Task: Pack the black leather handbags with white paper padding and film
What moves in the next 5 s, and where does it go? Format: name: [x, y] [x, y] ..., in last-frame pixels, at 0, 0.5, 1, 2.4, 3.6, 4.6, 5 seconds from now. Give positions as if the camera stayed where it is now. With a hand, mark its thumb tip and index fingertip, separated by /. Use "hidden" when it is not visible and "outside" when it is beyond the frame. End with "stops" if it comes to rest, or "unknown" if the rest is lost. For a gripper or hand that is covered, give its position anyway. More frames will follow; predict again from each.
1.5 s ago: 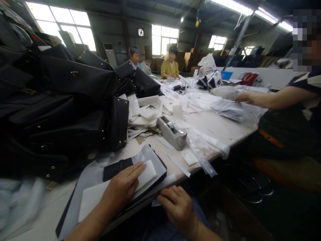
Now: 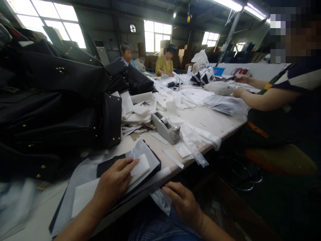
black handbag with tissue lining: [110, 181] [110, 181] [110, 181] [105, 178] [114, 179] [115, 177] [119, 176]
white rectangular padding sheet: [111, 186] [111, 186] [111, 186] [104, 179] [113, 186] [113, 181] [118, 180]
long clear film strip: [153, 184] [154, 188] [153, 188] [157, 185] [149, 189] [146, 175] [145, 165]
left hand: [128, 171]/[138, 160] [129, 171]/[137, 160] [130, 170]/[137, 160] [123, 183]/[127, 166] [135, 192]/[144, 175] [129, 189]/[144, 174] [128, 192]/[139, 176]
right hand: [171, 196]/[164, 189] [166, 204]/[162, 205] [163, 202]/[162, 202] [170, 194]/[168, 195] [158, 192]/[151, 194] [149, 181]/[142, 172] [148, 182]/[139, 174]

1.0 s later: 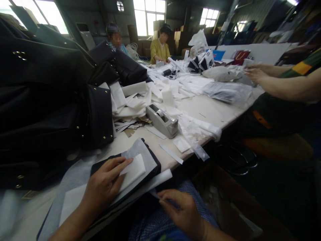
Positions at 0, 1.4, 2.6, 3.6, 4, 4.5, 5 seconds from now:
black handbag with tissue lining: [103, 184] [97, 182] [107, 181] [109, 179] [113, 178] stops
white rectangular padding sheet: [104, 189] [94, 184] [105, 190] [105, 186] [112, 183] stops
long clear film strip: [150, 187] [155, 183] [146, 191] [143, 175] [141, 164] stops
left hand: [124, 171]/[131, 160] [116, 186]/[120, 168] [130, 196]/[140, 176] [124, 192]/[140, 175] [123, 197]/[135, 178] [79, 222]/[102, 198] [113, 210]/[115, 196]
right hand: [162, 203]/[160, 203] [169, 195]/[167, 194] [155, 197]/[147, 199] [145, 184]/[136, 175] [145, 184]/[134, 177] [148, 180]/[134, 177] [144, 176]/[134, 173]

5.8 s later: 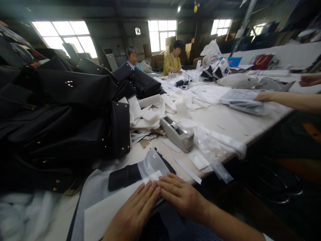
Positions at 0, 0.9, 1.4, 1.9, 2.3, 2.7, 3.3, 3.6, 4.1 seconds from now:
black handbag with tissue lining: [128, 194] [128, 194] [128, 194] [128, 194] [128, 194] [128, 194] [123, 197] [120, 198] [120, 198]
long clear film strip: [156, 177] [155, 175] [156, 176] [157, 178] [158, 183] [161, 188] [153, 195] [147, 184] [147, 183]
right hand: [168, 197]/[157, 191] [148, 169]/[144, 164] [148, 172]/[148, 171] [150, 167]/[148, 169] [186, 218]/[177, 209] [172, 222]/[167, 223] [165, 213]/[161, 213] [156, 194]/[153, 195] [159, 190]/[157, 190]

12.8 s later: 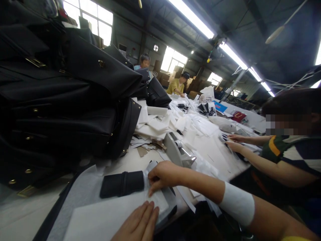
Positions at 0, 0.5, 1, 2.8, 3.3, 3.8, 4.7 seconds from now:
long clear film strip: [156, 195] [154, 192] [156, 194] [157, 170] stops
short clear film piece: hidden hidden hidden [206, 165] [223, 169] [140, 184] [15, 188]
left hand: [149, 224]/[158, 211] [148, 229]/[159, 212] [148, 235]/[163, 214] unknown
right hand: [149, 198]/[155, 187] [146, 181]/[153, 173] [156, 206]/[154, 190] [211, 165]/[212, 166] [227, 177]/[223, 172] [171, 205]/[159, 199] [53, 189]/[40, 183]

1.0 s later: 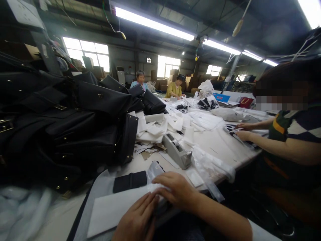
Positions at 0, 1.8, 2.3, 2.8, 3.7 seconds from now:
long clear film strip: [158, 186] [158, 168] stops
short clear film piece: hidden [203, 156] [214, 155] [136, 174] [60, 190]
right hand: [154, 192]/[153, 181] [208, 155]/[209, 156] [217, 162]/[215, 158] [163, 188]/[150, 183] [82, 188]/[74, 186]

